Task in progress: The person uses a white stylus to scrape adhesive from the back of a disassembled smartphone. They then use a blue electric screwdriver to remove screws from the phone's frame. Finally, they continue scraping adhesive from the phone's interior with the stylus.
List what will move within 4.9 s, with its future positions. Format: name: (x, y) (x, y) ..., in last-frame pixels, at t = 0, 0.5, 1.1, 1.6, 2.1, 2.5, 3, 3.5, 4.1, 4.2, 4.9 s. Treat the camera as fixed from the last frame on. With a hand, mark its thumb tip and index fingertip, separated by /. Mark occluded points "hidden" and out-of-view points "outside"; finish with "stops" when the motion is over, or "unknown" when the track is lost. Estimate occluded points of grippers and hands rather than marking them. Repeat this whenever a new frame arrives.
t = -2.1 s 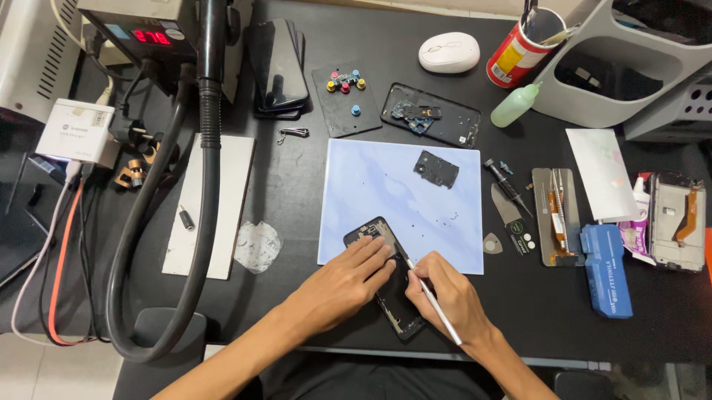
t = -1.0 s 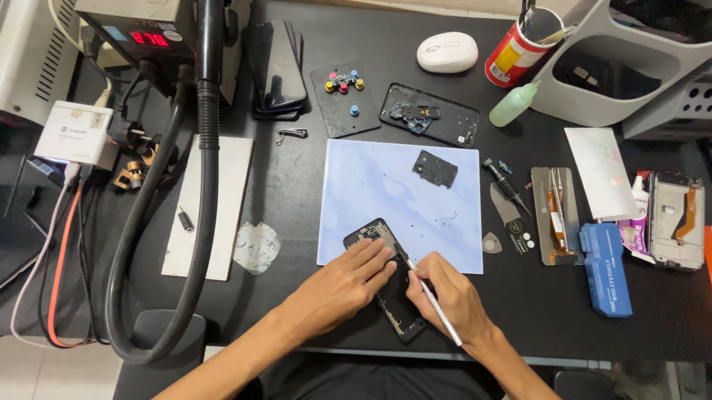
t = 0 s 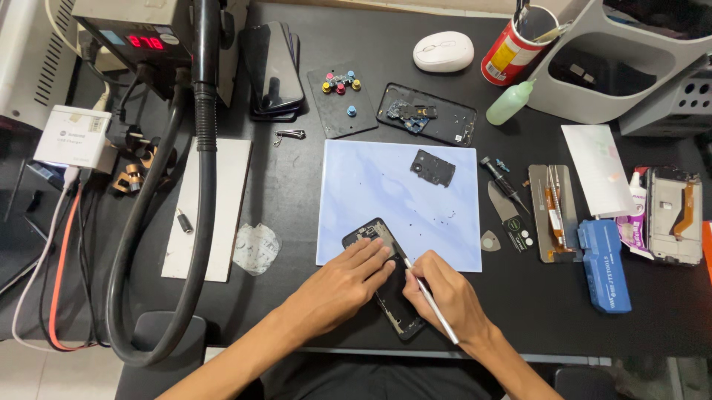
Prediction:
black smartphone frame: (390, 286) (390, 285) (391, 289) (391, 286) (391, 287) (391, 287) (390, 287) (392, 288) (395, 290) (395, 290) (417, 303)
white scraping stylus: (426, 293) (424, 291) (420, 284) (433, 274) (432, 286) (427, 280) (429, 283) (424, 278) (422, 278) (424, 277) (459, 261)
left hand: (361, 287)/(388, 259) (366, 289)/(387, 261) (365, 290)/(388, 262) (363, 293)/(388, 263) (365, 290)/(388, 263) (362, 291)/(388, 263) (363, 289)/(389, 262) (365, 290)/(388, 263) (366, 293)/(389, 266) (366, 294)/(389, 265) (385, 310)/(419, 288)
right hand: (409, 278)/(418, 277) (406, 276)/(416, 272) (403, 266)/(412, 264) (415, 261)/(420, 250) (411, 272)/(418, 263) (409, 267)/(413, 260) (408, 268)/(416, 260) (406, 263)/(413, 255) (404, 263)/(411, 257) (405, 261)/(409, 256) (421, 252)/(419, 248)

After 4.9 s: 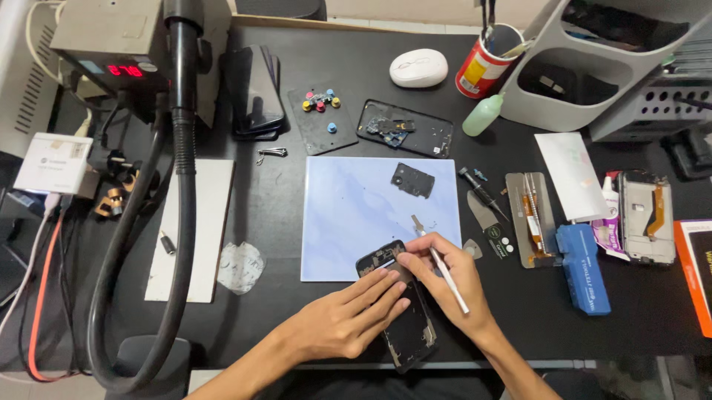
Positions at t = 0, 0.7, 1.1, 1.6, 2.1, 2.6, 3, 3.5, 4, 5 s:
black smartphone frame: (402, 309) (404, 325) (407, 327) (396, 310) stops
white scraping stylus: (442, 266) (449, 260) (451, 263) (433, 290) (419, 299) (420, 306) (421, 307) (421, 309) (420, 304) (423, 299)
left hand: (372, 318)/(403, 294) (377, 328)/(406, 313) (378, 334)/(408, 315) (361, 313)/(395, 291) (365, 310)/(391, 287) (365, 314)/(391, 286) (367, 308)/(390, 283) stops
right hand: (404, 259)/(403, 255) (425, 243)/(433, 250) (426, 252)/(406, 253) (414, 278)/(419, 269) (400, 288)/(408, 279) (400, 288)/(409, 282) (398, 287)/(408, 282) (399, 290)/(409, 285) (395, 287)/(405, 280) (402, 281)/(414, 278)

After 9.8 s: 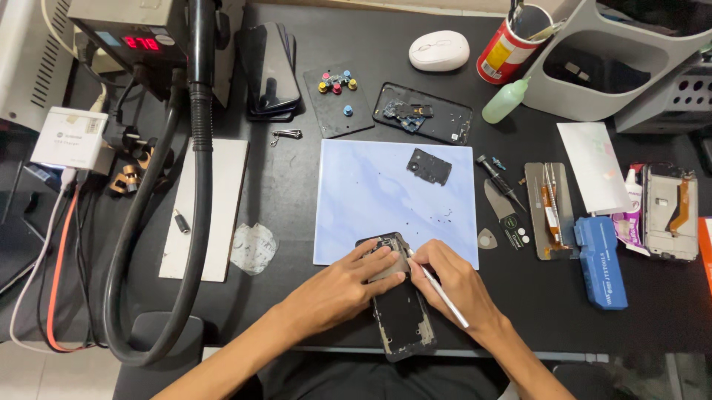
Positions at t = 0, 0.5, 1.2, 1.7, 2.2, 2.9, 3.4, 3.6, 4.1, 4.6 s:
white scraping stylus: (434, 283) (430, 288) (427, 284) (429, 289) (428, 285) (437, 275) (432, 290) (440, 303) (430, 294) (426, 288)
right hand: (413, 267)/(422, 262) (410, 269)/(420, 265) (406, 266)/(416, 263) (408, 269)/(420, 265) (406, 269)/(418, 264) (415, 257)/(422, 250) (410, 268)/(417, 261) (420, 281)/(436, 273) (409, 271)/(419, 268) (406, 269)/(414, 264)

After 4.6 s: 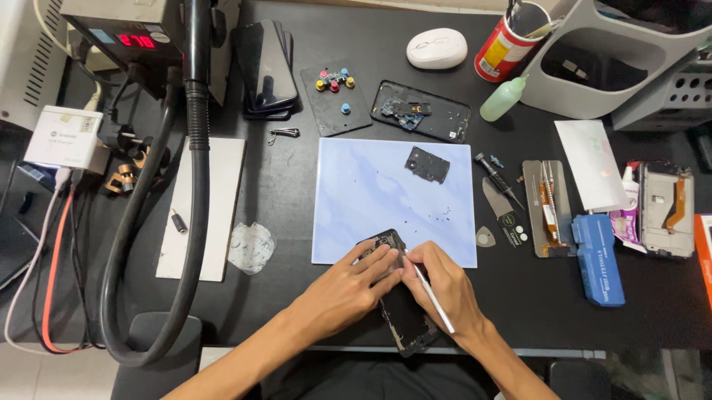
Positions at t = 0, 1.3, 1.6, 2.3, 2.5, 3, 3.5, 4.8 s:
white scraping stylus: (426, 286) (429, 280) (428, 277) (428, 279) (432, 275) (434, 284) (433, 285) (436, 264)
left hand: (369, 295)/(397, 267) (367, 294)/(397, 265) (362, 294)/(396, 267) (363, 296)/(396, 267) (357, 298)/(394, 269) (362, 297)/(396, 270) (364, 294)/(395, 268) (352, 293)/(393, 272)
right hand: (406, 266)/(414, 261) (407, 261)/(415, 256) (406, 260)/(412, 255) (405, 262)/(413, 255) (408, 261)/(413, 254) (411, 262)/(418, 257) (408, 264)/(416, 259) (413, 250)/(413, 244)

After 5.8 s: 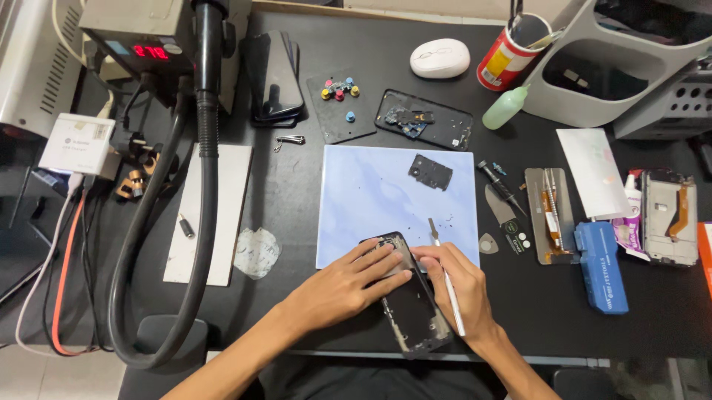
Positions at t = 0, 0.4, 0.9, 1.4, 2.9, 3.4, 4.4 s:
black smartphone frame: (407, 296) (405, 291) (420, 248) (426, 226) (350, 173) (352, 178) (335, 176)
white scraping stylus: (447, 278) (483, 268) (490, 266) stops
blue electric screwdriver: (601, 268) (601, 268) (601, 268) (601, 240) (421, 315) (411, 319) (404, 334)
left hand: (373, 291)/(408, 268) (364, 281)/(393, 267) (410, 265)/(406, 212) (415, 216)/(453, 208) (313, 169)/(374, 137) (320, 172)/(375, 142) (283, 170)/(363, 135)
right hand: (426, 259)/(419, 250) (475, 247)/(482, 236) (548, 252)/(551, 225) (595, 245)/(636, 226) (404, 325)/(410, 302) (393, 330)/(400, 301) (389, 341)/(395, 323)

